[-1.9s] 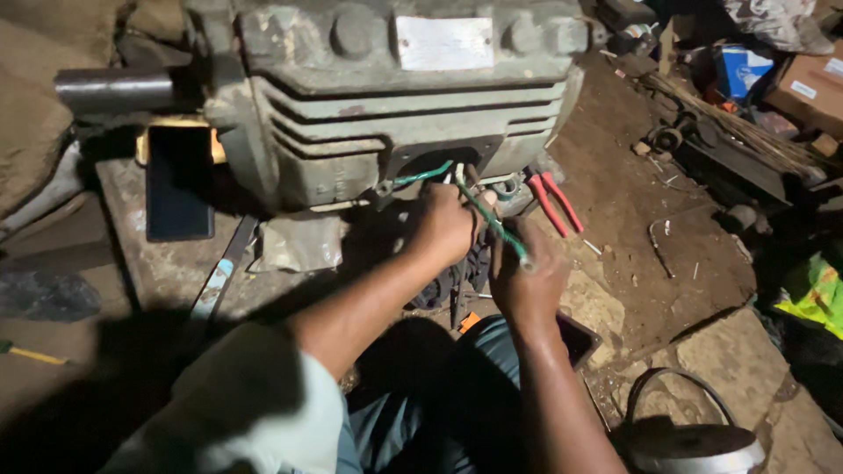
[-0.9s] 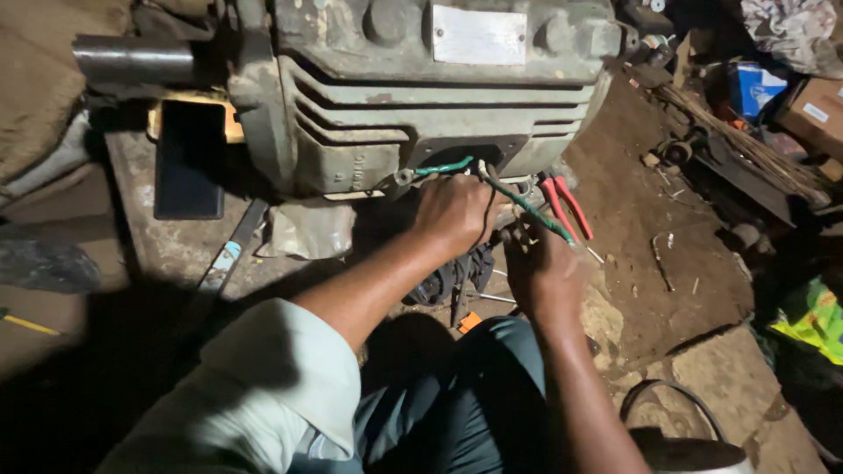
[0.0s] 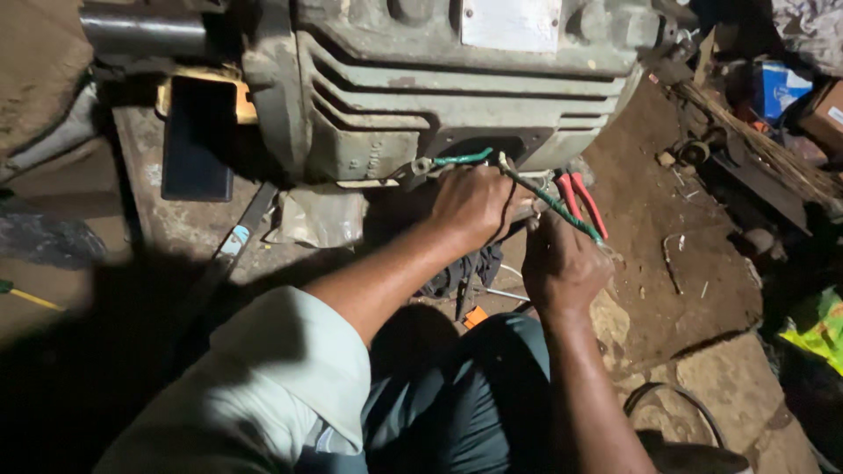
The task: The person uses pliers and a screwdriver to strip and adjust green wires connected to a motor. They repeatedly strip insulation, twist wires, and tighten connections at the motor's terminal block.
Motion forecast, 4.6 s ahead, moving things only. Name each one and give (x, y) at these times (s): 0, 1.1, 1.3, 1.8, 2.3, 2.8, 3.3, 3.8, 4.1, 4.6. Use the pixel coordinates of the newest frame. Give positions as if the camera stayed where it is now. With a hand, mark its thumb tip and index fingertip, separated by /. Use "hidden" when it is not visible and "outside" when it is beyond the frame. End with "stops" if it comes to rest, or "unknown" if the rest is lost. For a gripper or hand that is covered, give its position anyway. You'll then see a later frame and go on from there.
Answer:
left hand: (515, 193)/(507, 196) (512, 197)/(517, 199) (513, 191)/(508, 199) (519, 195)/(522, 195) (514, 196)/(523, 194) (521, 195)/(523, 196) (523, 190)/(535, 188) (519, 196)/(518, 194) (519, 192)/(521, 188) (519, 192)/(514, 196)
right hand: (533, 221)/(543, 211) (535, 210)/(530, 213) (530, 214)/(526, 216) (541, 205)/(532, 214) (532, 220)/(546, 214) (536, 215)/(534, 221) (540, 201)/(534, 222) (520, 227)/(543, 212) (525, 217)/(535, 223) (535, 207)/(521, 215)

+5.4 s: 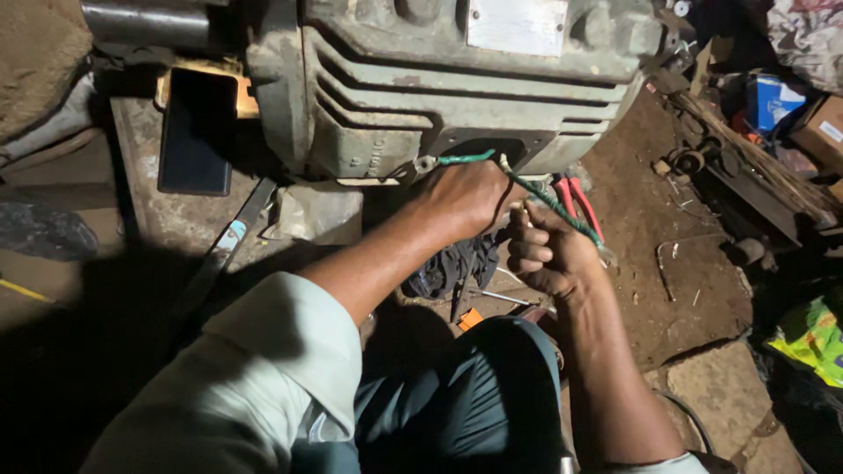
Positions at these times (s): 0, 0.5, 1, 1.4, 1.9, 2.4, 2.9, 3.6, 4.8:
white-sleeved wire bundle: (520, 201) (523, 204) (517, 202) (521, 201) (516, 200) (516, 194) (515, 195) (521, 193) (509, 216)
left hand: (516, 198)/(514, 203) (518, 201)/(513, 201) (508, 203)/(509, 203) (518, 199)/(513, 195) (505, 207)/(504, 206) (501, 204)/(512, 176) (512, 200)/(517, 182) (505, 198)/(508, 184) (489, 201)/(508, 181)
right hand: (536, 193)/(529, 211) (525, 217)/(531, 225) (528, 208)/(518, 224) (519, 217)/(526, 221) (523, 201)/(511, 213) (515, 213)/(521, 208) (522, 195)/(513, 210) (518, 196)/(515, 205) (537, 199)/(513, 217)

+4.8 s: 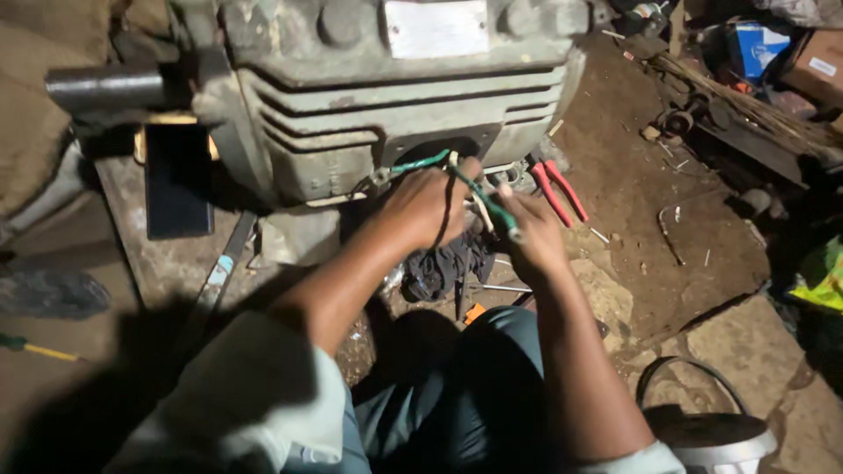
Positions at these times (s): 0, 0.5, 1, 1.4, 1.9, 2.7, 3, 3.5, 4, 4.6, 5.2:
left hand: (457, 198)/(473, 175) (467, 217)/(465, 216) (471, 195)/(479, 196) (477, 186)/(476, 200) (460, 193)/(470, 196) (459, 181)/(475, 194) (460, 174)/(479, 194) (468, 177)/(470, 192) (480, 205)/(490, 210) (471, 180)/(477, 189) (443, 215)/(446, 210)
right hand: (505, 188)/(487, 209) (505, 233)/(491, 249) (485, 238)/(478, 255) (489, 239)/(483, 255) (501, 237)/(498, 250) (492, 238)/(483, 253) (492, 237)/(487, 254) (478, 245)/(469, 259) (492, 243)/(484, 258) (483, 244)/(477, 260) (470, 286)/(470, 309)

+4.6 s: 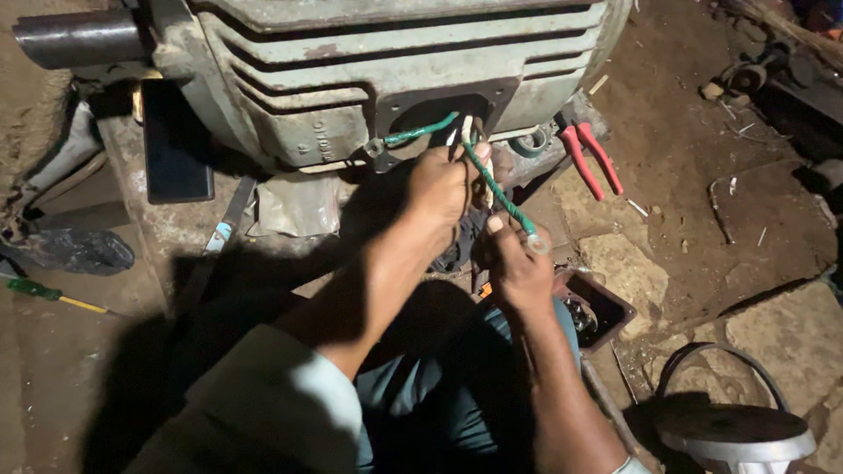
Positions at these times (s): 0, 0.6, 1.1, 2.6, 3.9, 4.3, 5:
left hand: (487, 146)/(494, 156) (451, 186)/(456, 180) (459, 315)/(452, 258) (451, 328)/(460, 287) (441, 325)/(438, 291) (443, 301)/(426, 274) (223, 236)/(214, 234)
right hand: (496, 219)/(488, 236) (482, 263)/(480, 287) (450, 269)/(447, 278) (427, 308)/(424, 287) (428, 311)/(425, 290) (434, 286)/(438, 283) (406, 315)/(419, 303)

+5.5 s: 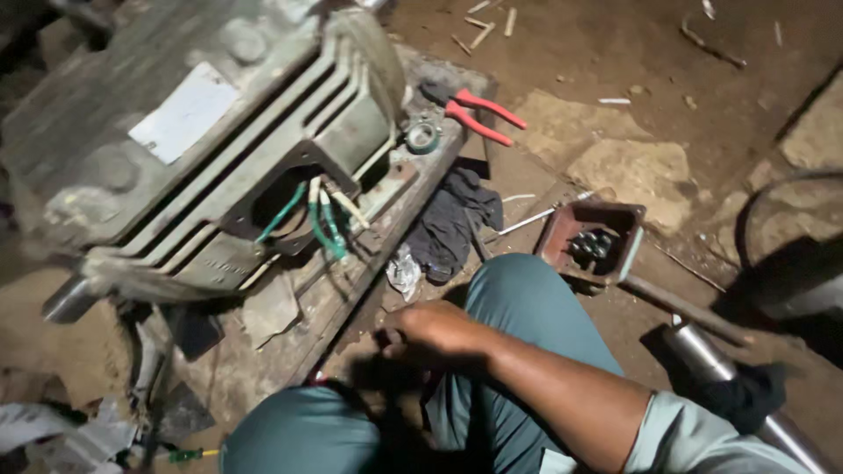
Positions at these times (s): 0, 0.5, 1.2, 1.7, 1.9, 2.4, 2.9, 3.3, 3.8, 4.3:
red-handled pliers: (472, 112) (472, 112) (472, 112) (472, 112) (472, 112) (472, 112) (472, 112) (472, 112) (487, 94) (441, 310)
hacksaw blade with blue patch: (318, 327) (440, 284) (432, 289) (434, 284) (430, 283) (470, 165) (605, 197) (550, 230) stops
long green wire with ring lug: (323, 234) (323, 234) (232, 153) (248, 162) (255, 166) (272, 176) stops
white-sleeved wire bundle: (348, 207) (348, 207) (348, 207) (348, 207) (348, 207) (355, 211) (367, 217) (376, 215) (379, 214) (372, 220)
left hand: (193, 402)/(170, 410) (387, 367)/(373, 339) (211, 111)/(185, 111) (283, 173)/(246, 209) (339, 241)/(345, 212) (343, 220)/(349, 199) (358, 228)/(364, 207) (363, 222)/(371, 207) (375, 222)/(377, 194) (367, 229)/(373, 209)
right hand: (399, 355)/(396, 340) (417, 320)/(392, 325) (426, 276)/(418, 290) (433, 272)/(427, 280) (434, 277)/(427, 278) (521, 127)/(519, 138) (628, 151)/(646, 145) (571, 141)/(597, 111) (472, 114)/(482, 113) (490, 364)/(441, 332)

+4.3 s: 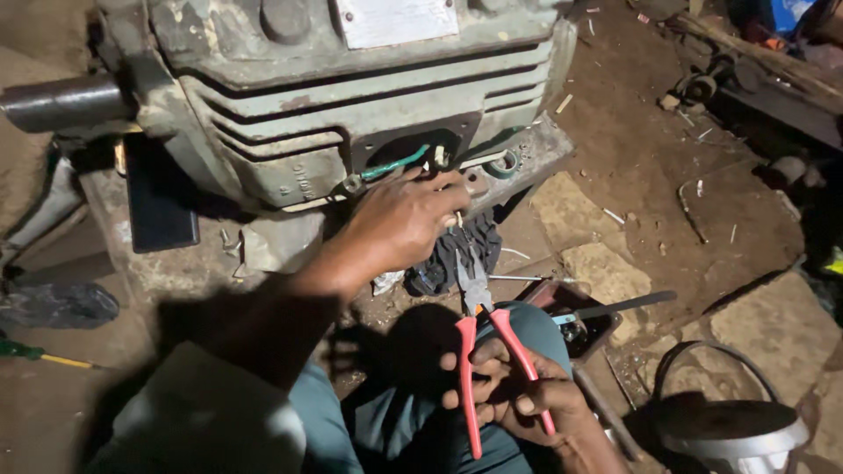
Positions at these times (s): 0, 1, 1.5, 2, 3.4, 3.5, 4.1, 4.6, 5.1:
red-handled pliers: (486, 336) (525, 314) (511, 350) (512, 334) (518, 334) (511, 335) (513, 344) (504, 345) (512, 346)
left hand: (448, 222)/(464, 207) (459, 226)/(476, 216) (455, 220)/(472, 217) (457, 225)/(472, 222) (468, 231)/(474, 221) (466, 231)/(470, 220) (468, 228)/(479, 219) (467, 226)/(473, 217) (465, 233)/(473, 217)
right hand: (527, 412)/(479, 357) (535, 382)/(538, 329) (562, 427)/(495, 353) (554, 405)/(521, 363) (571, 400)/(527, 352) (556, 413)/(522, 367) (548, 433)/(504, 377) (552, 429)/(497, 366) (557, 413)/(524, 380)

